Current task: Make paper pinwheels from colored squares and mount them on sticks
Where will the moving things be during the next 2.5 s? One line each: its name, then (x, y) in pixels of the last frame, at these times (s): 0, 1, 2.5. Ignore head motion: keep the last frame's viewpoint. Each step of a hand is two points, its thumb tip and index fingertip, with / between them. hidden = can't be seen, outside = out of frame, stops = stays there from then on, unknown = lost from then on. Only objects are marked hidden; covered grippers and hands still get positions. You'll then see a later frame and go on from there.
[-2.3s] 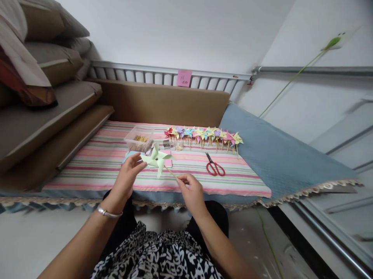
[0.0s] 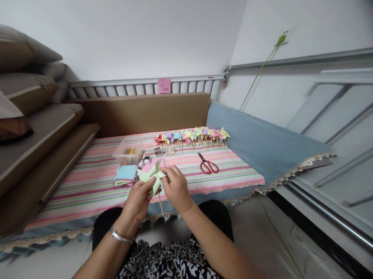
right hand: (167, 175)/(158, 170) (169, 177)/(161, 173) (173, 177)/(169, 169)

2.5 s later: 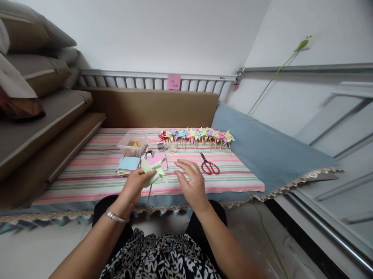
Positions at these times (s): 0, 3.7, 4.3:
light green paper pinwheel on a stick: (153, 170) (224, 138) (224, 138)
left hand: (158, 171)/(157, 172) (167, 180)/(175, 177) (146, 188)/(150, 185)
right hand: (177, 171)/(174, 163) (209, 182)/(206, 183) (200, 197)/(199, 199)

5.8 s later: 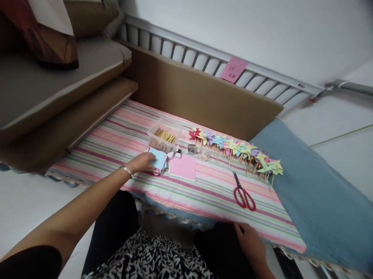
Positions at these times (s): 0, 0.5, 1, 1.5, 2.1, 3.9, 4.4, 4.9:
light blue paper square: (157, 158) (158, 158) (158, 157) (157, 156) (159, 155) (176, 187) (198, 207) (201, 210)
red-handled scissors: (242, 193) (242, 193) (242, 193) (242, 193) (242, 193) (243, 196) (231, 229) (230, 226)
left hand: (154, 168)/(157, 161) (155, 165)/(156, 160) (155, 168)/(157, 160) (157, 163)/(158, 158) (158, 161)/(158, 161) (183, 192)/(177, 181) (208, 214)/(202, 201) (194, 224)/(198, 217)
right hand: (235, 222)/(234, 225) (233, 227)/(230, 227) (231, 226)/(227, 226) (232, 227)/(228, 227) (232, 227)/(228, 227) (246, 198)/(249, 192) (235, 236)/(225, 212) (225, 232)/(232, 209)

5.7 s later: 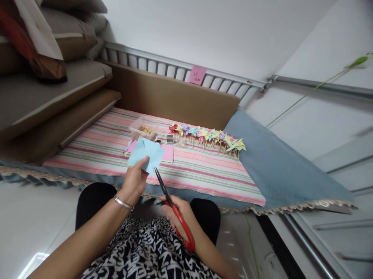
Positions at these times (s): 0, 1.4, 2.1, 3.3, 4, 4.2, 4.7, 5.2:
light blue paper square: (146, 156) (149, 157) (150, 156) (168, 170) (154, 161) stops
red-handled scissors: (173, 208) (171, 203) (171, 204) (188, 175) (175, 206) stops
left hand: (150, 158)/(147, 153) (151, 159)/(149, 154) (152, 158)/(150, 155) (168, 174)/(168, 169) (156, 163)/(153, 161) stops
right hand: (162, 205)/(160, 200) (157, 201)/(157, 197) (159, 203)/(158, 200) (178, 173)/(182, 166) (163, 203)/(162, 201) stops

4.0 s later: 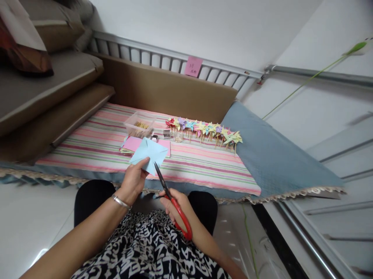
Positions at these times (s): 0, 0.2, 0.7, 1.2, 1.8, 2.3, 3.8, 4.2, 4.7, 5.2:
light blue paper square: (149, 156) (149, 155) (151, 156) (151, 156) (141, 149) (161, 171) (153, 159) (153, 159) (154, 158) (145, 154)
red-handled scissors: (172, 200) (171, 200) (171, 199) (170, 198) (176, 208) (183, 171) (175, 199) (175, 199) (175, 199) (187, 201)
left hand: (151, 158)/(149, 156) (151, 158)/(149, 155) (153, 159)/(151, 157) (153, 158)/(150, 156) (143, 152)/(140, 147) (162, 171)/(163, 168) (154, 162)/(155, 159) (155, 162)/(155, 159) (156, 162)/(156, 159) (145, 159)/(145, 154)
right hand: (159, 197)/(159, 195) (159, 198)/(159, 196) (158, 197)/(159, 196) (159, 196)/(159, 197) (168, 207)/(167, 199) (172, 173)/(175, 163) (163, 198)/(164, 199) (164, 197)/(165, 200) (164, 196)/(165, 200) (176, 200)/(175, 188)

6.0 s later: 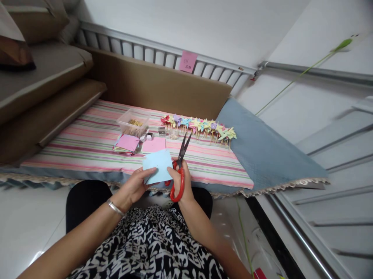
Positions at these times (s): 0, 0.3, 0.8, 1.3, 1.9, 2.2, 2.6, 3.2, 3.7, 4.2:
light blue paper square: (158, 167) (149, 161) (145, 159) (147, 160) (148, 161) (149, 161) (149, 161) (147, 161) (140, 158) (138, 154)
red-handled scissors: (179, 168) (178, 174) (175, 198) (175, 199) (175, 199) (175, 199) (174, 199) (174, 200) (195, 182) (199, 155)
left hand: (157, 168)/(160, 164) (152, 162)/(152, 159) (147, 160)/(146, 158) (148, 162)/(147, 160) (150, 163)/(148, 162) (151, 163)/(149, 161) (150, 163)/(149, 161) (149, 162)/(147, 160) (141, 159)/(142, 156) (136, 156)/(137, 153)
right hand: (168, 168)/(172, 160) (167, 174)/(169, 164) (164, 200)/(163, 198) (163, 201)/(163, 199) (164, 203)/(164, 200) (163, 203)/(163, 200) (163, 202)/(164, 200) (163, 201)/(162, 198) (193, 182)/(190, 176) (195, 160)/(197, 156)

